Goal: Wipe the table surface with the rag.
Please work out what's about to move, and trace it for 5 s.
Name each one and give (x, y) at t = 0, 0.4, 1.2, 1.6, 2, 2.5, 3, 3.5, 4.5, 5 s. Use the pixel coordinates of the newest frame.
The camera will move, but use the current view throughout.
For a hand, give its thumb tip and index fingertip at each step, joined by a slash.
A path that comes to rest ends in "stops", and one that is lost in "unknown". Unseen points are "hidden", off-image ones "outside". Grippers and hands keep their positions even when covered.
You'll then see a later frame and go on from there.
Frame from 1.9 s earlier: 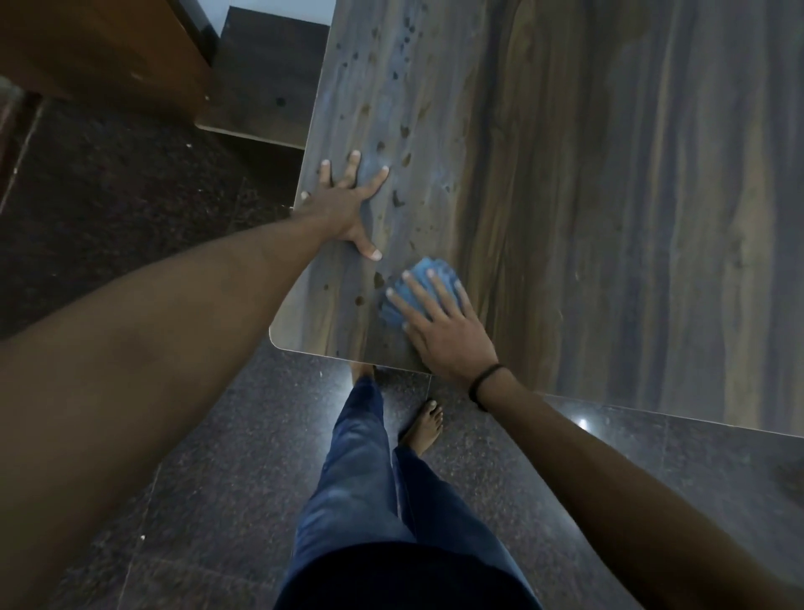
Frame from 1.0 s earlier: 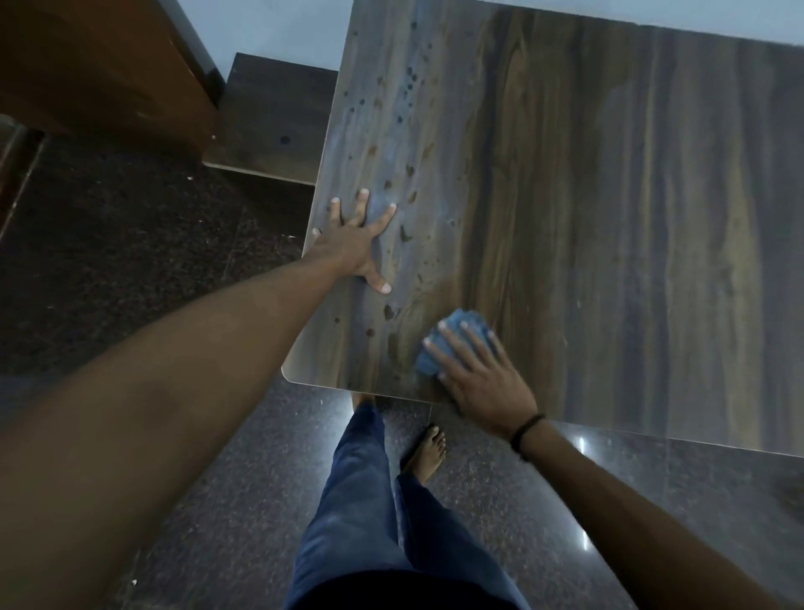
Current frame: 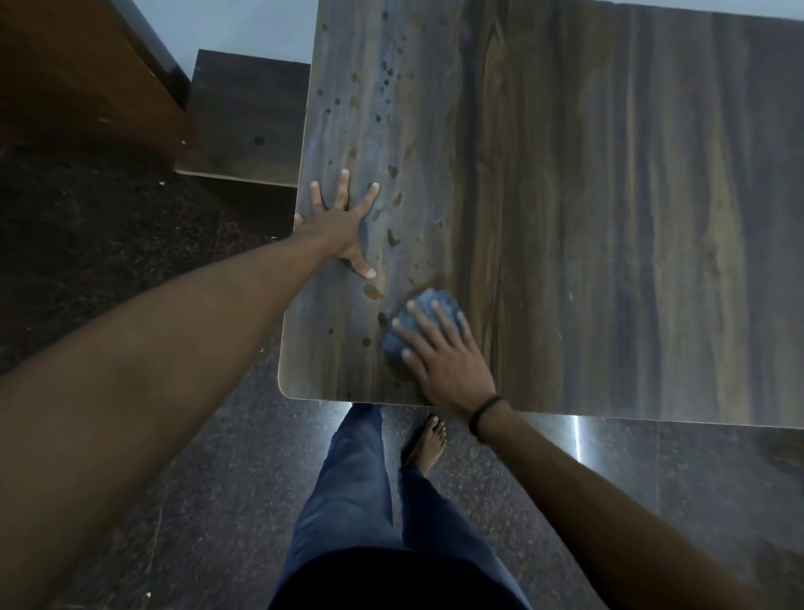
blue checked rag: (423, 322) (444, 273) (444, 238) (438, 221) (441, 203) (458, 191) (467, 146) (461, 117) (479, 62) (466, 24)
left hand: (372, 283)/(373, 188) (372, 283)/(373, 187) (375, 237)/(377, 148) (375, 239)/(377, 146) (375, 238)/(376, 141) (381, 221)/(380, 127) (384, 153)/(379, 60) (390, 138)/(383, 48) (389, 137)/(386, 42) (390, 136)/(385, 38)
right hand: (411, 350)/(403, 317) (429, 299)/(423, 269) (426, 262)/(429, 229) (422, 246)/(425, 213) (422, 224)/(428, 192) (441, 214)/(445, 183) (447, 167)/(453, 137) (440, 138)/(447, 108) (459, 77)/(466, 49) (445, 43)/(450, 14)

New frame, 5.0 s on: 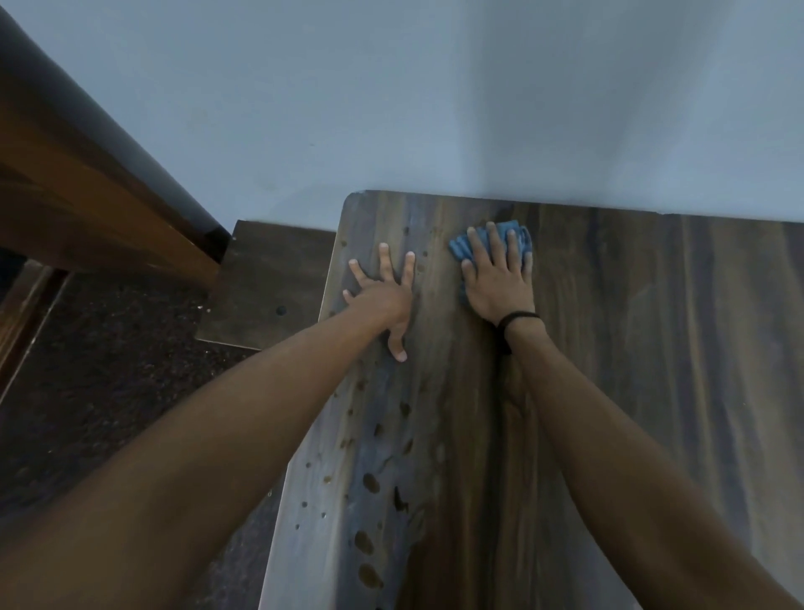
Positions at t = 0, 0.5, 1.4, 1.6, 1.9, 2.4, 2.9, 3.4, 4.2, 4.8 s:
blue checked rag: (492, 244) (495, 248) (504, 216) (489, 238) (485, 227) (484, 227) (478, 256) (462, 255) (460, 233) (451, 269)
left hand: (405, 359)/(405, 254) (412, 329)/(417, 230) (411, 329)/(415, 227) (410, 329)/(414, 227) (411, 329)/(414, 228) (410, 328)/(415, 228) (407, 325)/(410, 227) (394, 322)/(400, 228) (394, 321)/(390, 223) (394, 323)/(389, 227)
right hand: (468, 262)/(475, 231) (479, 267)/(479, 236) (482, 228)/(490, 201) (473, 256)/(472, 225) (465, 243)/(467, 212) (469, 242)/(469, 212) (458, 271)/(462, 238) (448, 272)/(446, 239) (446, 247)/(445, 219) (435, 289)/(434, 257)

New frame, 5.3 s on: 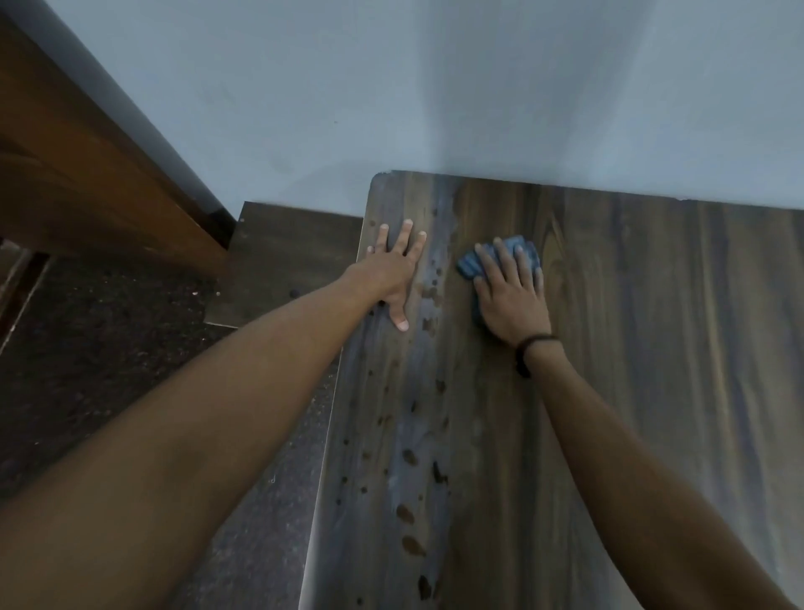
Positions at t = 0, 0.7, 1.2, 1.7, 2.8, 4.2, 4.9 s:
blue checked rag: (499, 264) (493, 333) (455, 383) (477, 416) (469, 510) outside outside
left hand: (400, 330)/(417, 231) (389, 376)/(414, 276) (385, 382)/(413, 279) (380, 418)/(415, 312) (356, 556)/(385, 425) (336, 607)/(378, 474) outside/(358, 492)
right hand: (481, 279)/(484, 247) (471, 352)/(479, 315) (433, 407)/(438, 366) (455, 436)/(462, 394) (440, 533)/(449, 485) outside/(417, 598) outside/(409, 598)

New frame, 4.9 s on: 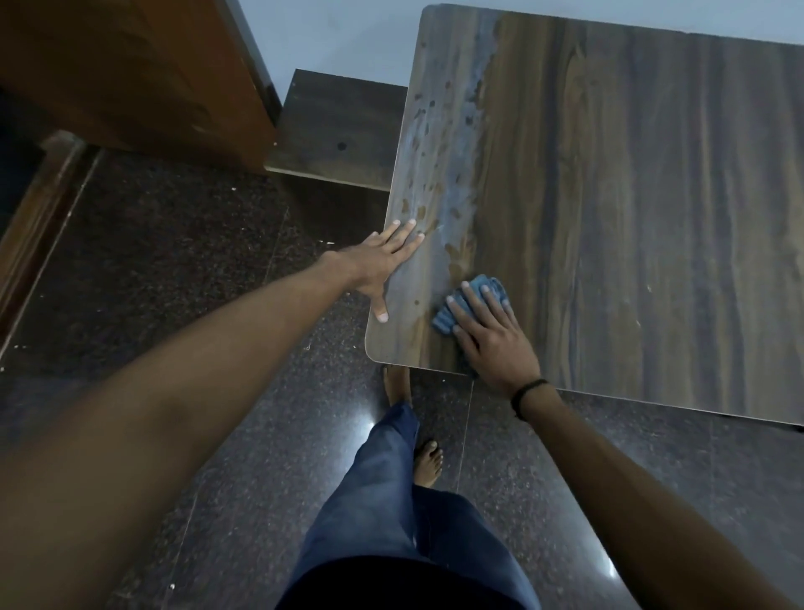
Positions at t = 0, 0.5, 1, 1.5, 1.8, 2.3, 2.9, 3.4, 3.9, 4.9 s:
blue checked rag: (471, 306) (449, 300) (457, 252) (466, 199) (460, 221) (483, 149) (481, 127) (481, 111) (491, 67) (477, 28)
left hand: (381, 323)/(416, 229) (387, 326)/(391, 227) (388, 321)/(395, 223) (400, 294)/(406, 200) (404, 264)/(402, 172) (423, 234)/(423, 147) (430, 181)/(433, 95) stops
right hand: (460, 329)/(454, 299) (436, 326)/(434, 291) (446, 271)/(447, 240) (447, 211)/(457, 185) (440, 239)/(451, 210) (466, 162)/(474, 136) (468, 140)/(470, 116) (465, 125)/(473, 101) (475, 76)/(483, 55) (466, 37)/(471, 16)

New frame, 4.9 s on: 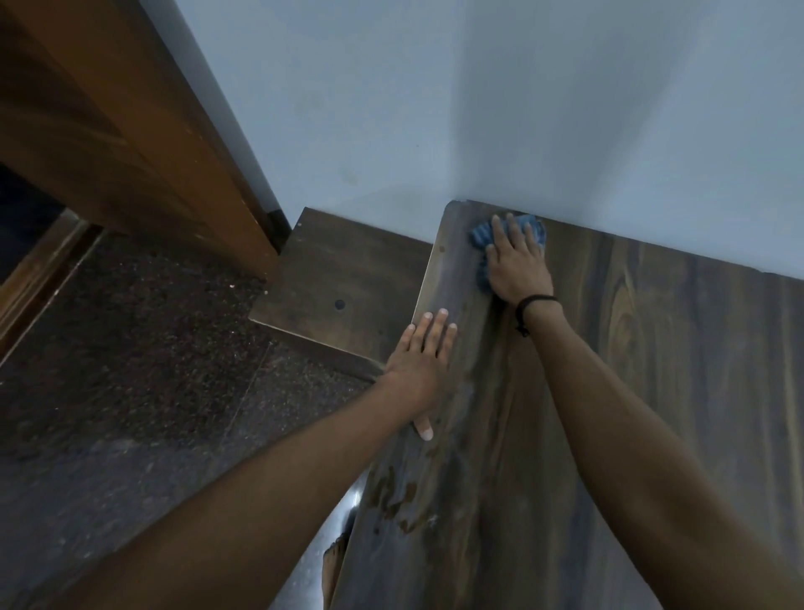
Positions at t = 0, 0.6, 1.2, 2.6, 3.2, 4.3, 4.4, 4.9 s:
blue checked rag: (507, 236) (467, 219) (488, 221) (473, 225) (466, 255) (472, 248) (472, 246) (465, 250)
left hand: (422, 431)/(448, 318) (424, 437)/(446, 319) (424, 432)/(447, 316) (501, 251)/(469, 210) (503, 264)/(479, 227) (506, 260)/(476, 218) (507, 255)/(476, 216) (499, 261)/(468, 222)
right hand: (492, 246)/(501, 220) (452, 233)/(454, 207) (477, 233)/(474, 206) (550, 316)/(565, 275) (550, 316)/(559, 273) (539, 327)/(557, 273) stops

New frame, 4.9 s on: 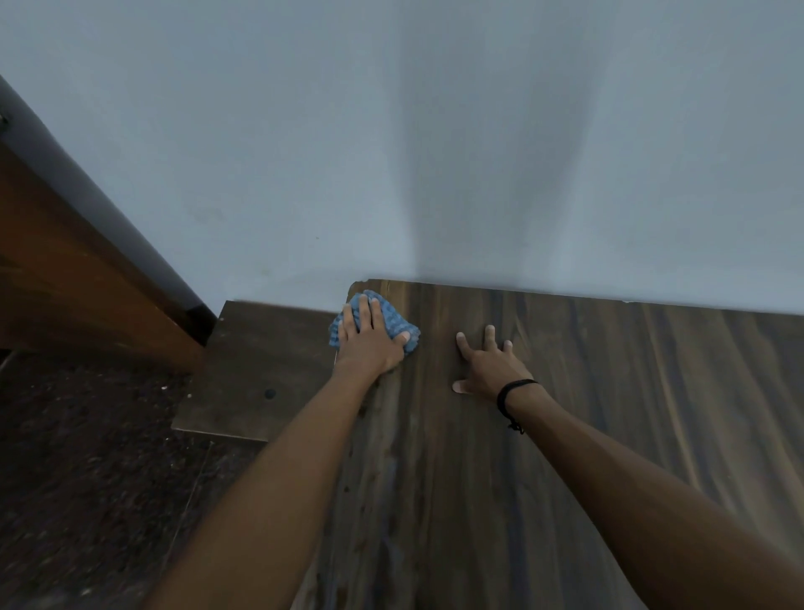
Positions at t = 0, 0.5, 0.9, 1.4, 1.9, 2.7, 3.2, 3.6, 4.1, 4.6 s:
blue checked rag: (373, 326) (371, 341) (370, 345) (373, 381) (362, 522) (392, 550) (365, 350) (363, 502) (342, 533) (347, 496)
left hand: (405, 331)/(372, 299) (403, 345)/(370, 312) (404, 351)/(370, 319) (407, 386)/(370, 351) (400, 535)/(361, 480) (432, 566)/(389, 509) (399, 356)/(365, 327) (403, 515)/(360, 467) (382, 546)/(337, 497) (386, 508)/(343, 464)
right hand: (454, 387)/(461, 332) (455, 385)/(461, 332) (453, 387)/(461, 331) (469, 426)/(465, 356) (480, 473)/(481, 397) (484, 478)/(482, 398) (485, 473)/(482, 396) (482, 478)/(480, 398) (481, 479)/(481, 399) (476, 527)/(472, 438)

